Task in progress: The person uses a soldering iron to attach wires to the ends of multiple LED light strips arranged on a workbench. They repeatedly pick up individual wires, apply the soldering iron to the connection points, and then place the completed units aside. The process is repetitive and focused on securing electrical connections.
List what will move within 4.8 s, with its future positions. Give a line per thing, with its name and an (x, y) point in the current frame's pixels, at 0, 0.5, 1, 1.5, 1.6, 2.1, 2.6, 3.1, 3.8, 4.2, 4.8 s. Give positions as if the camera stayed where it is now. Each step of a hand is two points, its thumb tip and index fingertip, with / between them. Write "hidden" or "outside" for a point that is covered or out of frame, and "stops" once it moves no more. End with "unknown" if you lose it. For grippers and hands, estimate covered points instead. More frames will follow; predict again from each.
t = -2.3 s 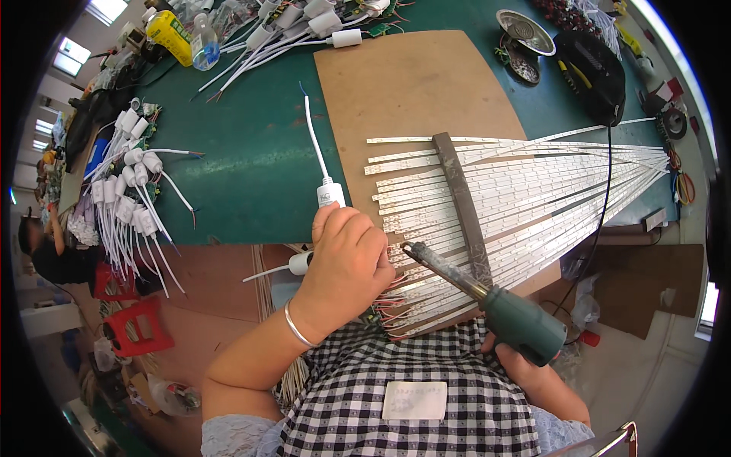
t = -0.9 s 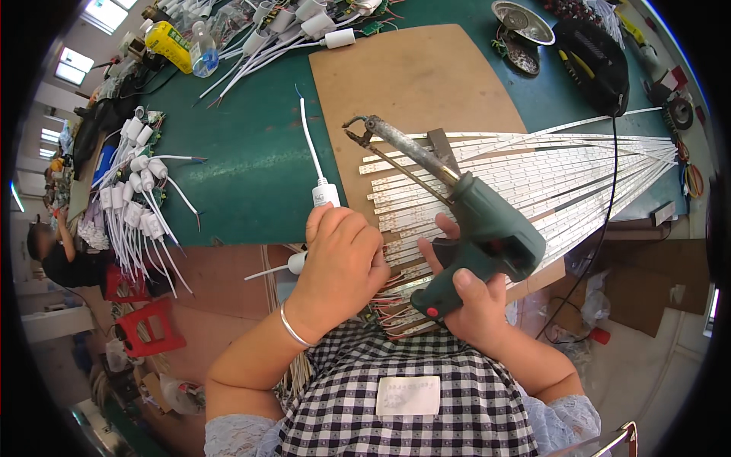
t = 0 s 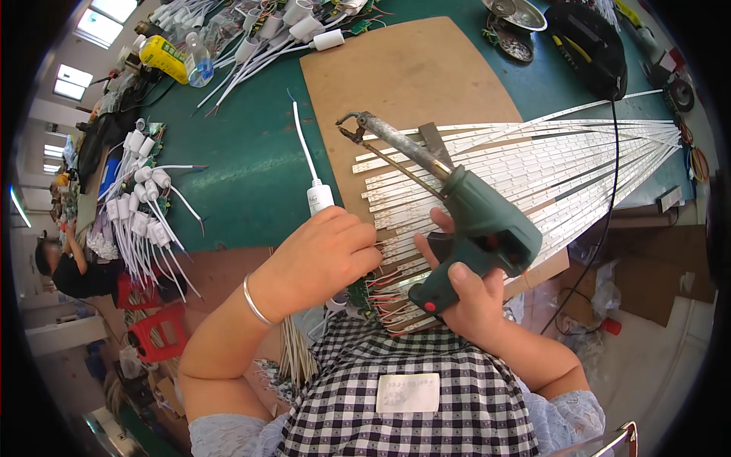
green soldering gun: (480, 222) (480, 221) (481, 220) (481, 221) (480, 222) (536, 302) (500, 326) (525, 325) (559, 298) (562, 291) (574, 278)
LED driver with white cap and cable: (320, 199) (314, 203) (318, 200) (314, 202) (313, 202) (318, 203) (322, 201) (322, 201) (317, 197) (319, 200) (304, 276)
left hand: (363, 267)/(368, 263) (372, 261)/(375, 253) (370, 257)/(374, 249) (372, 254)/(375, 248) (372, 254)/(375, 249) (376, 248)/(377, 247) (378, 250)/(380, 245) (378, 249)/(377, 247) (371, 250)/(371, 251) (370, 251)/(368, 248) (314, 171)/(301, 158)
right hand: (447, 267)/(454, 212) (447, 266)/(456, 208) (446, 267)/(457, 209) (444, 268)/(454, 211) (444, 268)/(454, 211) (499, 334)/(500, 284) (475, 335)/(474, 319) (493, 338)/(493, 311) (528, 325)/(528, 281) (532, 317)/(531, 276) (547, 302)/(542, 268)

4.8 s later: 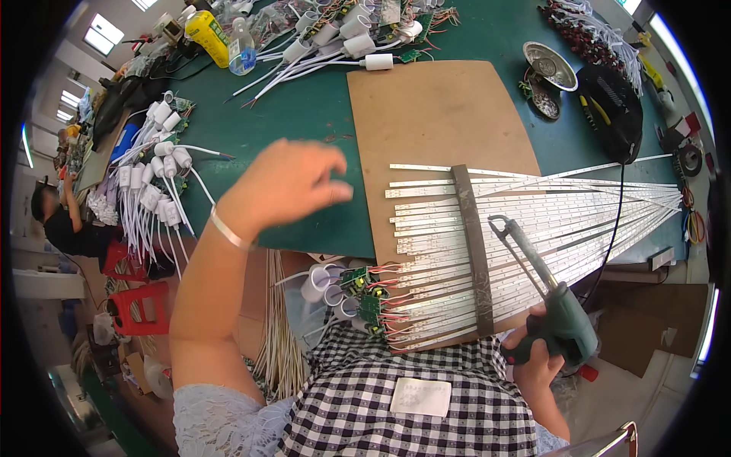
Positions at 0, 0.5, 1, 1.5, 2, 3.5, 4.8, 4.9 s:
green soldering gun: (564, 320) (568, 313) (581, 308) (574, 289) (490, 250) (529, 344) (510, 342) (526, 342)
LED driver with white cap and cable: (378, 62) (375, 65) (303, 161) (330, 193) (365, 237) (332, 229) stops
left hand: (347, 187)/(334, 171) (377, 78)/(367, 57) (336, 180)/(339, 140) (380, 202)/(381, 196) (410, 295)/(401, 275) (403, 269)/(397, 268) (403, 259)/(402, 262) (401, 260)/(401, 262)
right hand: (538, 338)/(536, 307) (542, 333)/(539, 303) (554, 333)/(541, 308) (535, 322)/(532, 300) (437, 298)/(441, 269) (499, 363)/(500, 334) (484, 359)/(488, 336) (493, 357)/(497, 335)

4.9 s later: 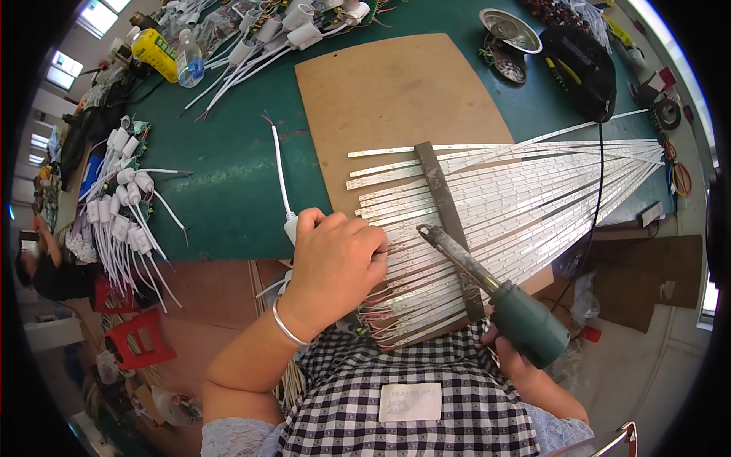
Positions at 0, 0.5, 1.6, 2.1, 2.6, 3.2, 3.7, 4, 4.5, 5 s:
green soldering gun: (522, 319) (516, 319) (502, 321) (496, 321) (556, 252) (553, 273) (509, 316) (501, 315) (513, 308) (663, 103)
right hand: (488, 339)/(489, 315) (496, 339)/(495, 304) (478, 345)/(479, 320) (476, 345)/(476, 316) (531, 293)/(527, 239) (526, 312)/(518, 273) (484, 344)/(482, 323) (480, 345)/(478, 321) (492, 335)/(491, 311) (654, 95)/(644, 82)

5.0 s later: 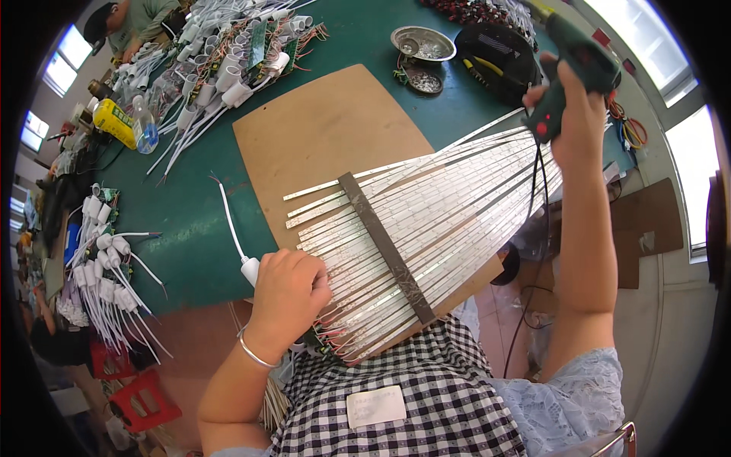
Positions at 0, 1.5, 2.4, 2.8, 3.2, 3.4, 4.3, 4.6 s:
green soldering gun: (577, 66) (559, 91) (505, 239) (457, 234) (371, 243) (359, 246) (480, 319) (462, 324)
right hand: (563, 62)/(553, 53) (547, 122)/(547, 104) (500, 272)/(477, 246) (426, 291)/(414, 272) (344, 301)/(343, 278) (341, 295)/(341, 274) (454, 337)/(447, 322) (441, 341)/(437, 319)

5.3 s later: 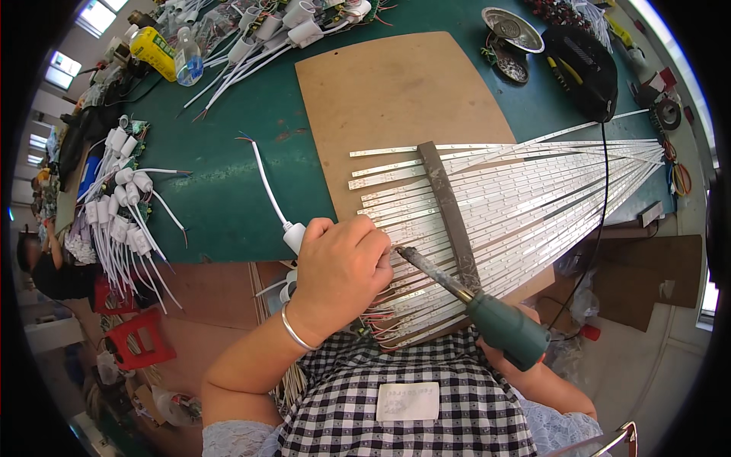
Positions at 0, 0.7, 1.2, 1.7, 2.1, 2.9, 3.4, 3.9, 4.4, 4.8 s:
green soldering gun: (500, 327) (533, 315) (541, 306) (556, 296) (556, 288) (564, 287) (562, 287) (473, 219) (461, 216) (459, 214)
LED driver with white cap and cable: hidden hidden hidden hidden (271, 36) (278, 150) (271, 152) (317, 227) stops
left hand: (380, 254)/(380, 253) (378, 255)/(378, 253) (382, 261)/(378, 258) (286, 58)/(279, 37) (293, 33)/(272, 27) (250, 160)/(259, 130) (343, 138)/(342, 131) (383, 264)/(378, 254) (391, 273)/(389, 259) (392, 274)/(388, 258)
right hand: (480, 341)/(486, 313) (503, 331)/(501, 305) (511, 325)/(509, 292) (528, 313)/(525, 284) (527, 306)/(528, 276) (537, 307)/(528, 280) (543, 310)/(522, 281) (423, 273)/(428, 249) (408, 268)/(410, 252) (406, 268)/(410, 249)

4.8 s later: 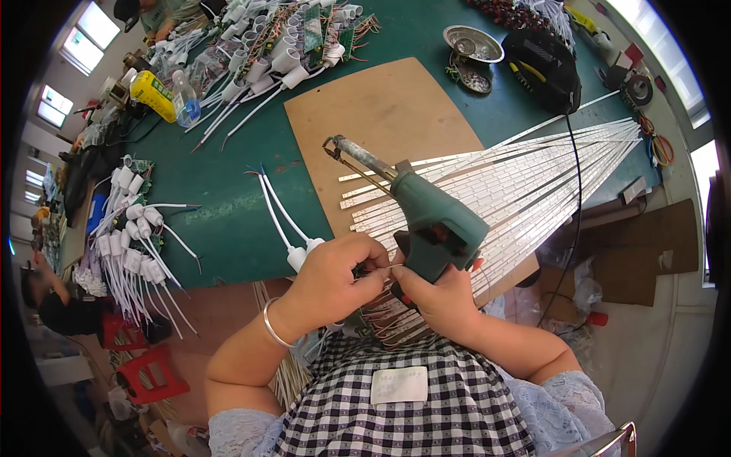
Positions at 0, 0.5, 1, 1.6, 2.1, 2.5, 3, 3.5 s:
green soldering gun: (434, 218) (436, 217) (500, 222) (541, 248) (537, 305) (508, 320) (496, 318) (486, 316)
LED driver with white cap and cable: (315, 246) (315, 246) (275, 243) (283, 241) (292, 235) (298, 236) (297, 241) (297, 243)
left hand: (382, 277)/(377, 263) (382, 275)/(377, 263) (346, 270)/(343, 267) (352, 269)/(359, 259) (360, 266)/(363, 258) (364, 271)/(362, 268) stops
right hand: (394, 270)/(395, 254) (396, 267)/(396, 262) (448, 273)/(453, 241) (493, 293)/(506, 245) (501, 327)/(499, 297) (492, 336)/(481, 317) (478, 342)/(470, 313) (468, 342)/(469, 300)

